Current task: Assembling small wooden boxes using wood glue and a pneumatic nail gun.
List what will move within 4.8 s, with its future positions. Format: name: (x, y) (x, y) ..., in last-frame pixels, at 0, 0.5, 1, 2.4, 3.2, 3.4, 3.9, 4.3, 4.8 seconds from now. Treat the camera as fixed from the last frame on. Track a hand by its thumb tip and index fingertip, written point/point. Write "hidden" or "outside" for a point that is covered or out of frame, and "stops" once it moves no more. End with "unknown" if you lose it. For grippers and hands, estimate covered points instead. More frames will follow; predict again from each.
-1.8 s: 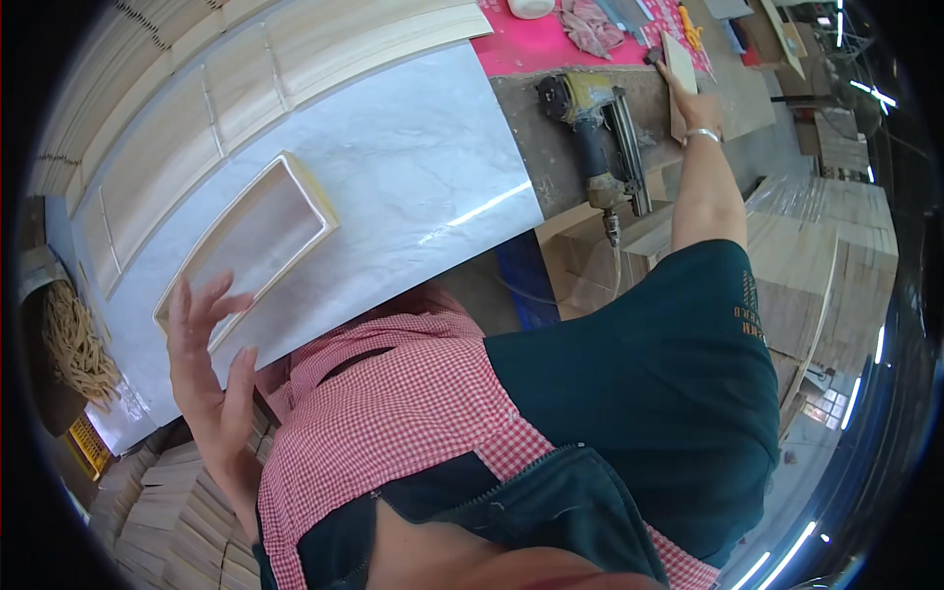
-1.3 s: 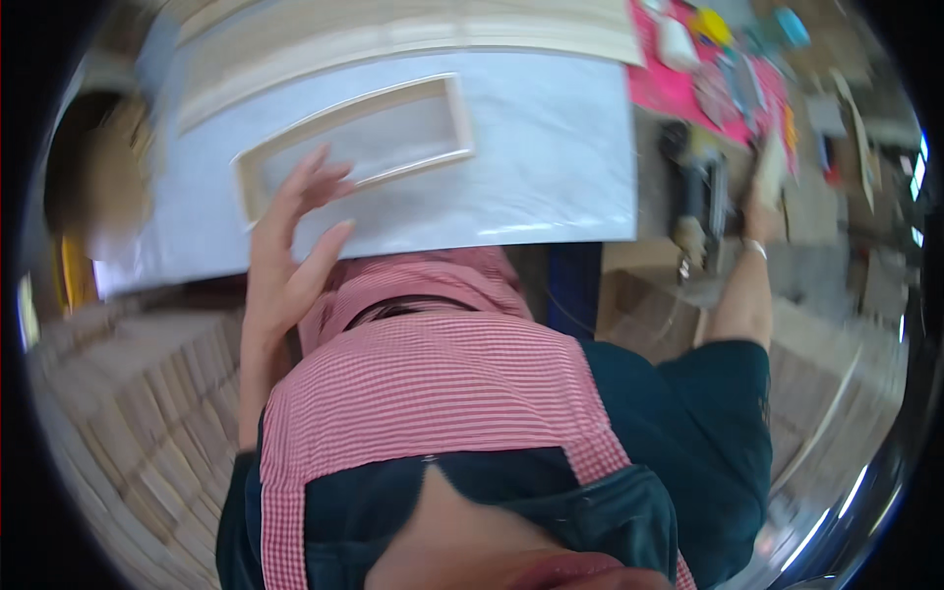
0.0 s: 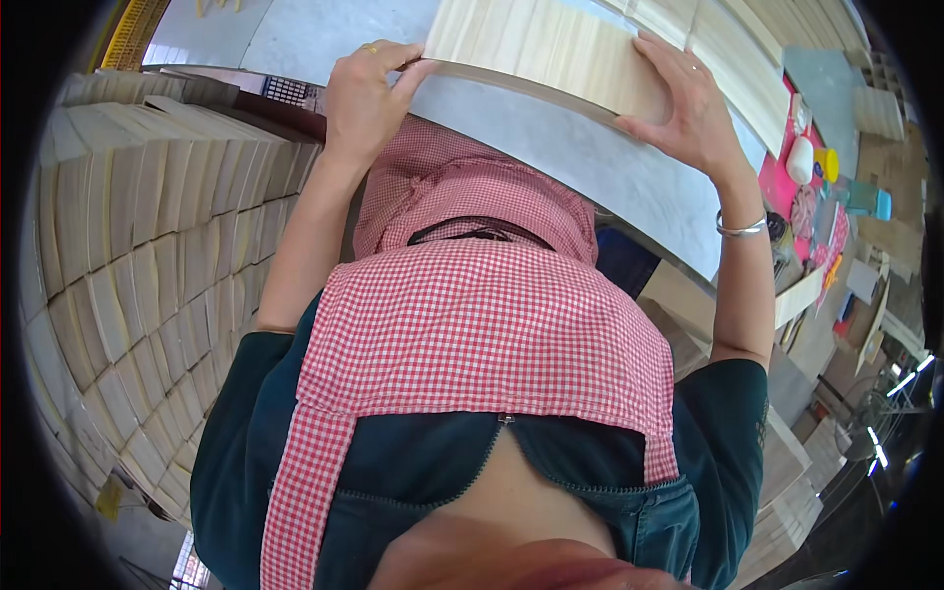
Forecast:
rectangular wooden box frame: (528, 90) (524, 90) (555, 98) (453, 75) (450, 76) (453, 77) (459, 76) (562, 109) (551, 105)
thin wooden base panel: (543, 44) (538, 50) (571, 56) (548, 54) (547, 57) (545, 54) (540, 45) (575, 65) (561, 59)
yellow pneumatic nail gun: (782, 248) (782, 248) (782, 248) (782, 248) (772, 244) (769, 243) (768, 263) stops
left hand: (430, 65)/(419, 46) (429, 63)/(415, 50) (415, 64)/(406, 51) (624, 134)/(623, 94) (634, 120)/(633, 86) (639, 121)/(636, 87) (640, 105)/(645, 72) (495, 18)/(474, 3) (422, 65)/(419, 57)
right hand: (621, 112)/(636, 43) (626, 106)/(631, 44) (672, 155)/(674, 148) (669, 95)/(672, 96) (745, 220)/(770, 224) (751, 252)/(777, 261) (737, 208)/(748, 203) (671, 162)/(678, 154) (669, 159)/(673, 154)

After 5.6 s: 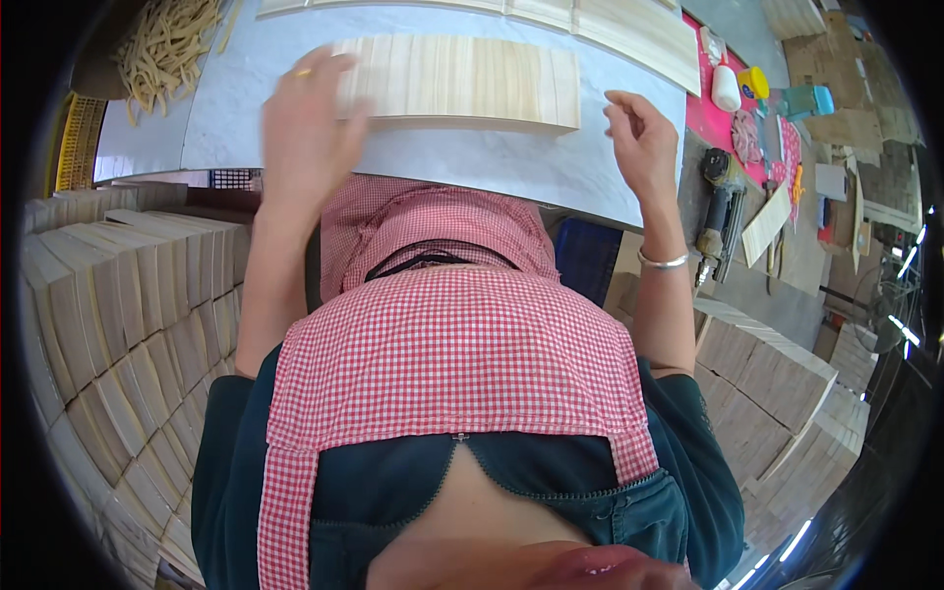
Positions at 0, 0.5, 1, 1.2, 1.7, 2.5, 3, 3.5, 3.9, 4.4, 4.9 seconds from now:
rectangular wooden box frame: (457, 124) (359, 127) (355, 131) (357, 126) (367, 122) (358, 126) (359, 125) (365, 125) (368, 124) stops
thin wooden base panel: (457, 78) (435, 76) (433, 77) (433, 76) (427, 74) (437, 69) (433, 70) (430, 72) (435, 74) stops
yellow pneumatic nail gun: (720, 199) (720, 199) (720, 199) (720, 199) (725, 182) (714, 196) (714, 196) (734, 178) (673, 179) (654, 162) (663, 126)
left hand: (365, 109)/(349, 69) (528, 121)/(529, 86) (540, 122)/(532, 87) (536, 122)/(532, 88) (558, 124)/(541, 84) (545, 121)/(537, 85) (548, 118)/(539, 78) (557, 121)/(549, 74) (548, 121)/(537, 79) (550, 116)/(543, 79) unknown
right hand: (596, 112)/(598, 106) (572, 69)/(576, 70) (573, 71)/(575, 74) (635, 99)/(645, 93) (711, 206)/(729, 203) (583, 137)/(585, 132) (629, 135)/(646, 120) (723, 199)/(734, 207) (662, 204)/(670, 209) (637, 185)/(649, 196) (643, 151)/(652, 170)

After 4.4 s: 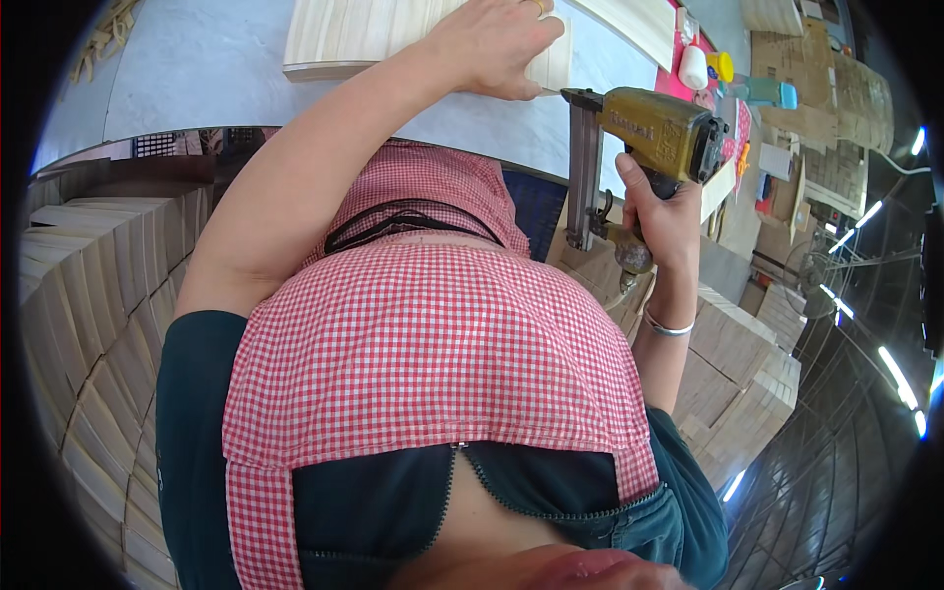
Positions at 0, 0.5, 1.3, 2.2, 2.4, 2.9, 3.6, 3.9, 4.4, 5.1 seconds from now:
rectangular wooden box frame: (330, 71) (332, 75) (334, 81) (310, 79) (423, 94) (510, 89) (514, 91) (487, 87) (433, 50) (434, 45)
thin wooden base panel: (413, 21) (415, 24) (419, 28) (399, 25) (434, 47) (519, 44) (528, 52) (516, 43) (504, 25) (476, 9)
yellow pneumatic nail gun: (646, 142) (662, 111) (671, 74) (671, 51) (686, 95) (667, 136) (654, 142) (654, 132) (559, 107) (545, 53)
right hand: (622, 159)/(629, 169) (633, 127)/(635, 145) (645, 91)/(651, 116) (652, 72)/(662, 93) (666, 108)/(671, 128) (644, 155)/(649, 166) (625, 166)/(633, 173) (621, 158)/(630, 160) (534, 146)/(552, 149) (536, 103)/(553, 95)

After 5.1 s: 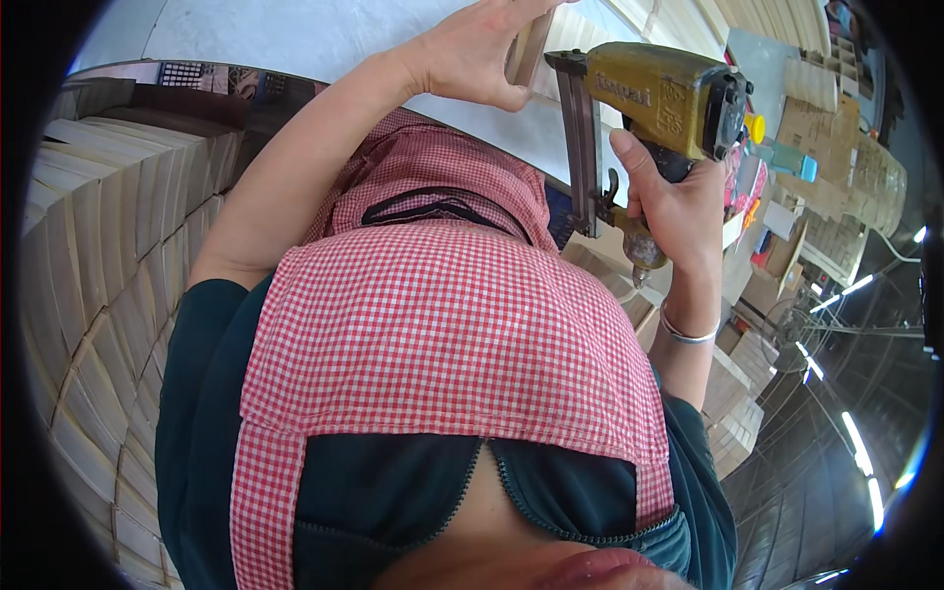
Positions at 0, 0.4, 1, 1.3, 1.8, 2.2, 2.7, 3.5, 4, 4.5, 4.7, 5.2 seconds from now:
rectangular wooden box frame: (525, 53) (527, 43) (530, 44) (531, 46) (511, 40) (511, 37) (518, 35) outside hidden hidden hidden hidden
thin wooden base panel: (575, 32) (571, 31) (577, 70) (580, 68) (629, 109) (628, 109) (632, 102) outside hidden hidden hidden hidden
yellow pneumatic nail gun: (649, 109) (654, 92) (680, 37) (694, 49) (739, 113) (737, 111) (756, 133) (705, 183) hidden hidden hidden hidden
left hand: (526, 98)/(568, 15) (540, 85)/outside (538, 76)/outside (531, 81)/(523, 18) (590, 105)/(617, 74) (582, 111)/(610, 77) (589, 103)/(617, 73) (382, 92)/(380, 57) (201, 478)/(198, 526) unknown
right hand: (619, 145)/(630, 138) (624, 130)/(637, 128) (651, 73)/(667, 98) (667, 85)/(678, 103) (710, 131)/(711, 149) (703, 129)/(709, 153) (721, 139)/(719, 158) (687, 182)/(706, 185) (584, 93)/(599, 73) (571, 80)/(582, 61) stops

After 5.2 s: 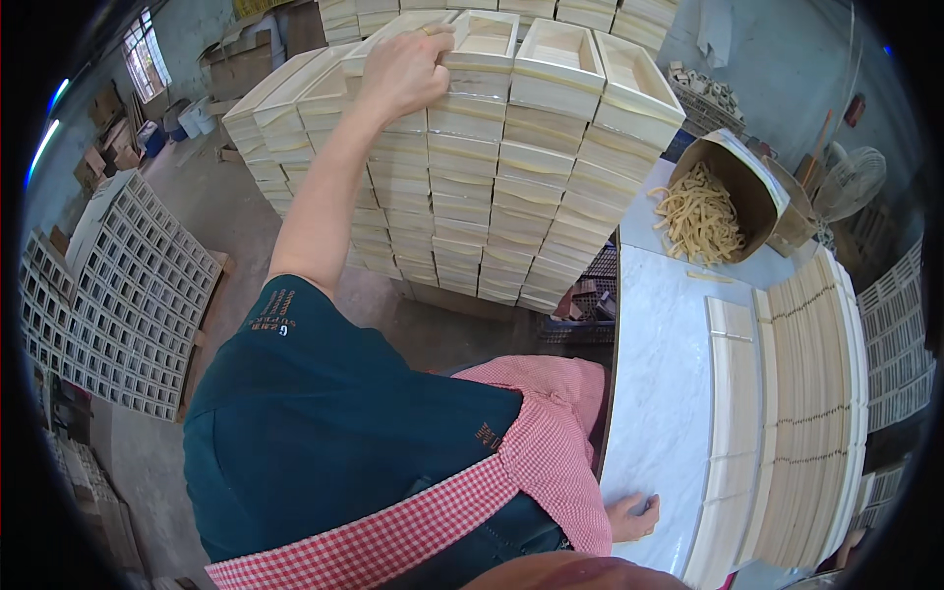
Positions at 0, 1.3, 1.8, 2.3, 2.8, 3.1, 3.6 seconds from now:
grooved foldable wooden strip: (717, 442) (706, 438) (723, 442) (710, 433) (682, 419) stops
left hand: (427, 72)/(438, 54) (669, 367)/(706, 367) (696, 313)/(705, 316) (678, 336)/(682, 337) (693, 364)/(682, 360) (693, 365)/(680, 363) (648, 376)/(684, 357)
right hand: (643, 498)/(655, 500) (675, 554)/(694, 545) (696, 561)/(701, 562) (674, 509)/(686, 502) (654, 449)/(668, 452) (653, 447)/(663, 456) (653, 440)/(667, 443)

